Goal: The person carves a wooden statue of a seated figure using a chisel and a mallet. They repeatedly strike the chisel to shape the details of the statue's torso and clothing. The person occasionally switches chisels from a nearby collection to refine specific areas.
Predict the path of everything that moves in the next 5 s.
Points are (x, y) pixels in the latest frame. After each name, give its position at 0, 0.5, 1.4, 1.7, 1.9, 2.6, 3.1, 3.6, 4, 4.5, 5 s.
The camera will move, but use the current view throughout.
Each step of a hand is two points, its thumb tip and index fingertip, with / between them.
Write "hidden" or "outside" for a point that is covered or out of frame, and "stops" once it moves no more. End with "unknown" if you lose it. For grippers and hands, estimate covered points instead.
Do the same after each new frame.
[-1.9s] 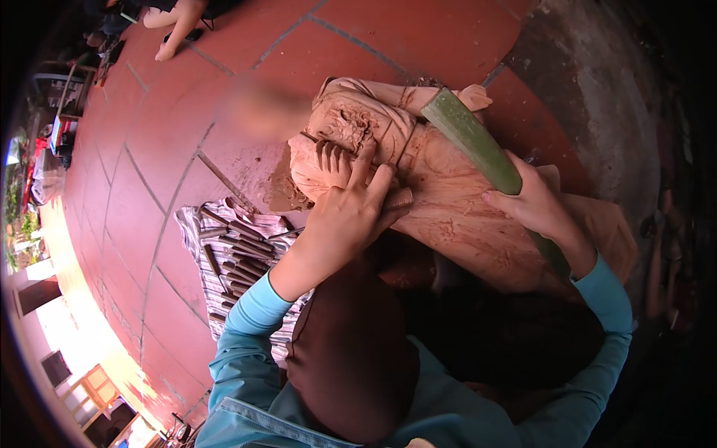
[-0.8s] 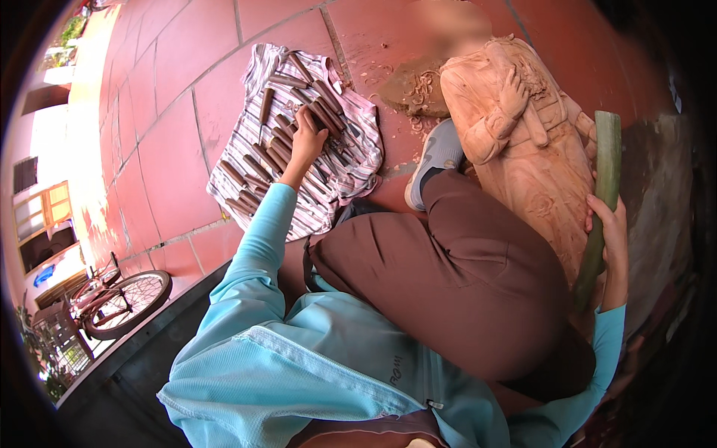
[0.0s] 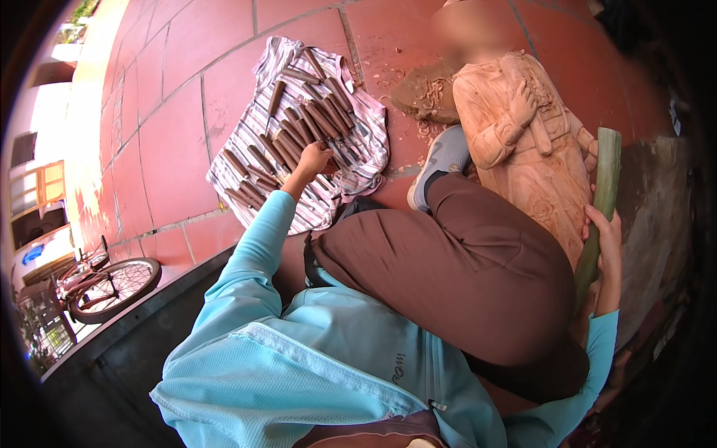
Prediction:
green club mallet: (600, 218) (597, 212) (594, 208) (593, 210) (593, 210) (648, 188) (657, 147) (655, 152) (670, 171) (675, 178) (660, 136)
narrow wooden-handled chisel: (325, 155) (350, 39) (554, 52) (556, 55) (557, 58) (576, 84) (575, 93) (576, 97) (568, 71) (570, 73) (578, 83)
left hand: (328, 152)/(325, 156) (392, 67)/(383, 60) (556, 81)/(560, 66) (556, 83)/(562, 67) (556, 86)/(563, 71) (554, 93)/(592, 84) (549, 97)/(564, 92) (552, 96)/(584, 88) (553, 92)/(567, 80) (554, 93)/(567, 82) (559, 98)/(571, 88)
right hand: (588, 201)/(591, 184) (585, 205)/(587, 196) (581, 214)/(586, 200) (579, 217)/(584, 203) (579, 217)/(584, 204) (623, 192)/(633, 186) (653, 159)/(674, 130) (653, 162)/(674, 141) (648, 179)/(670, 158) (650, 178)/(665, 171) (653, 153)/(676, 125)

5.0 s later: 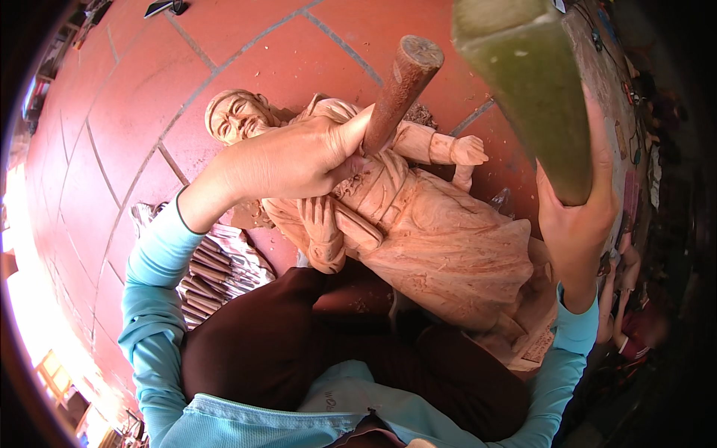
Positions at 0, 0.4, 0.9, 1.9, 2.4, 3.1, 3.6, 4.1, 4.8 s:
green club mallet: (549, 123) (533, 129) (532, 130) (580, 205) (591, 202) (583, 170) (589, 176) (586, 165) (480, 205)
narrow wooden-handled chisel: (382, 123) (385, 129) (385, 132) (450, 199) (448, 160) (446, 166) (448, 161) (436, 140) (302, 95)
left hand: (363, 168)/(371, 144) (357, 168)/(370, 145) (361, 171)/(372, 147) (510, 238)/(513, 195) (516, 178)/(502, 131) (519, 203)/(506, 153) (519, 177)/(503, 134) (511, 154)/(493, 111) (269, 14)/(288, 19)
right hand: (544, 150)/(581, 90) (541, 157)/(576, 90) (536, 160)/(566, 93) (537, 214)/(547, 201) (548, 202)/(562, 184) (553, 190)/(578, 164) (548, 194)/(562, 180) (552, 183)/(580, 156) (475, 230)/(477, 183)

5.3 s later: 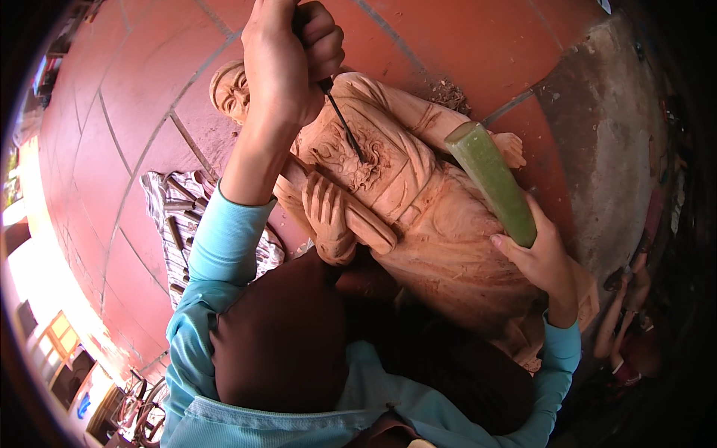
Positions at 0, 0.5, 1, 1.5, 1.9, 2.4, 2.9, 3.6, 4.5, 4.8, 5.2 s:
green club mallet: (507, 207) (507, 203) (515, 202) (514, 201) (525, 207) (524, 337) (527, 353) (528, 341) (533, 362) (535, 355) (530, 348)
narrow wooden-handled chisel: (320, 76) (336, 76) (323, 76) (347, 69) (445, 259) (414, 266) stops
left hand: outside outside outside outside (487, 322)/(500, 324) (451, 336)/(463, 322) (458, 350)/(474, 324) (460, 351)/(475, 323) (466, 366)/(480, 329) (466, 356)/(481, 324) (466, 347)/(477, 325)
right hand: (496, 236)/(507, 185) (497, 233)/(504, 187) (501, 231)/(508, 189) (500, 231)/(508, 188) (516, 229)/(537, 187) (546, 268)/(567, 289) (548, 280)/(558, 317) (553, 276)/(551, 315) (553, 280)/(570, 320) (560, 269)/(576, 306) (559, 269)/(568, 306)

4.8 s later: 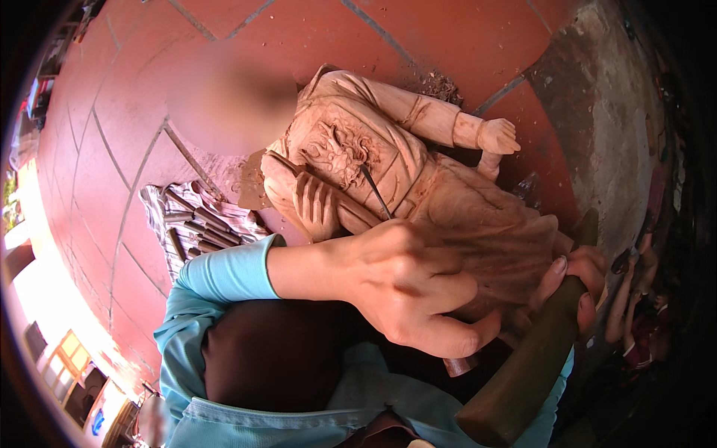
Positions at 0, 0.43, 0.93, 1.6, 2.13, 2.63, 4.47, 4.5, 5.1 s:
green club mallet: (543, 345) (537, 338) (536, 343) (542, 349) (529, 339) (532, 338) (567, 196) (567, 196) (565, 187)
narrow wooden-handled chisel: (411, 261) (409, 262) (401, 266) (407, 269) (404, 266) (388, 270) (343, 81) (344, 81) (331, 157)
left hand: (469, 350)/(483, 316) (468, 341)/(479, 317) (451, 358)/(459, 328) (464, 349)/(472, 323) (453, 358)/(464, 322) (433, 360)/(450, 331) outside outside (381, 149)/(392, 74)
right hand: (564, 254)/(582, 292) (563, 254)/(574, 292) (561, 258)/(578, 292) (563, 261)/(583, 292) (563, 259)/(569, 298) (565, 253)/(576, 289) (555, 214)/(583, 178) (555, 214)/(583, 177) (558, 210)/(595, 169)

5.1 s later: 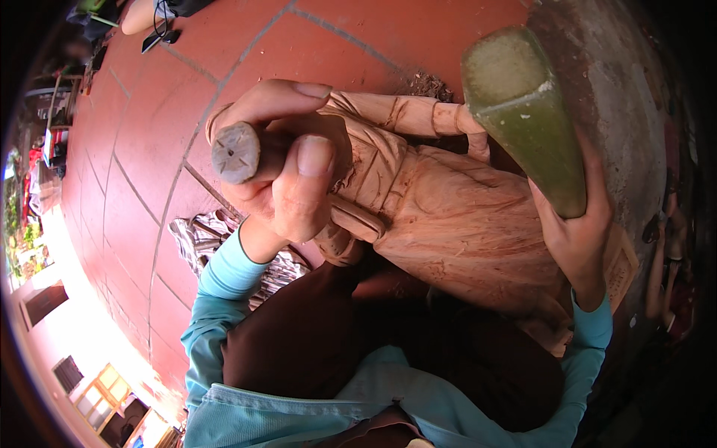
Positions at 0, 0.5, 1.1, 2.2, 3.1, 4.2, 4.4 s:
green club mallet: (540, 146) (519, 103) (519, 103) (539, 293) (540, 330) (528, 323) (534, 329)
narrow wooden-handled chisel: (274, 157) (379, 123) (316, 93) (419, 248) (391, 247) (387, 252) (389, 253)
left hand: (311, 143)/(308, 87) (417, 131)/(409, 75) (336, 43)/(345, 10) (458, 291)/(463, 290) (456, 325)/(476, 286) (451, 319)/(456, 303) (457, 309)/(462, 294)
right hand: (542, 173)/(564, 117) (561, 131)/(575, 59) (549, 145)/(570, 72) (547, 191)/(570, 194) (543, 234)/(573, 257) (550, 228)/(561, 269) (551, 231)/(568, 274)

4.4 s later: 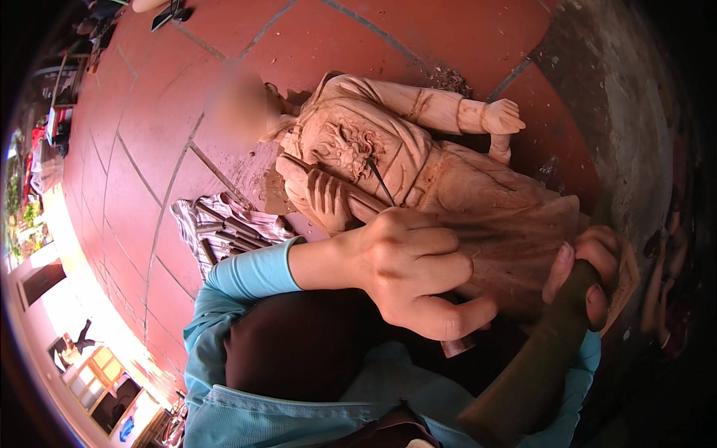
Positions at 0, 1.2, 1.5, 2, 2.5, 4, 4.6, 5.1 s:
green club mallet: (549, 338) (559, 338) (547, 330) (586, 315) (595, 302) (619, 270) (620, 274) (621, 278)
narrow wooden-handled chisel: (414, 252) (420, 247) (402, 245) (458, 234) (457, 211) (453, 220) stops
left hand: (478, 314)/(487, 300) (487, 309)/(494, 294) (477, 326)/(489, 330) (504, 287)/(523, 272) (519, 260)/(532, 224) (516, 257)/(540, 237) (517, 273)/(531, 227) (519, 276)/(533, 234)
right hand: (570, 241)/(590, 288) (573, 245)/(596, 287) (576, 241)/(585, 287) (574, 226)/(616, 245) (568, 219)/(604, 228) (584, 188)/(625, 185) (578, 202)/(610, 190) (581, 200)/(598, 195)

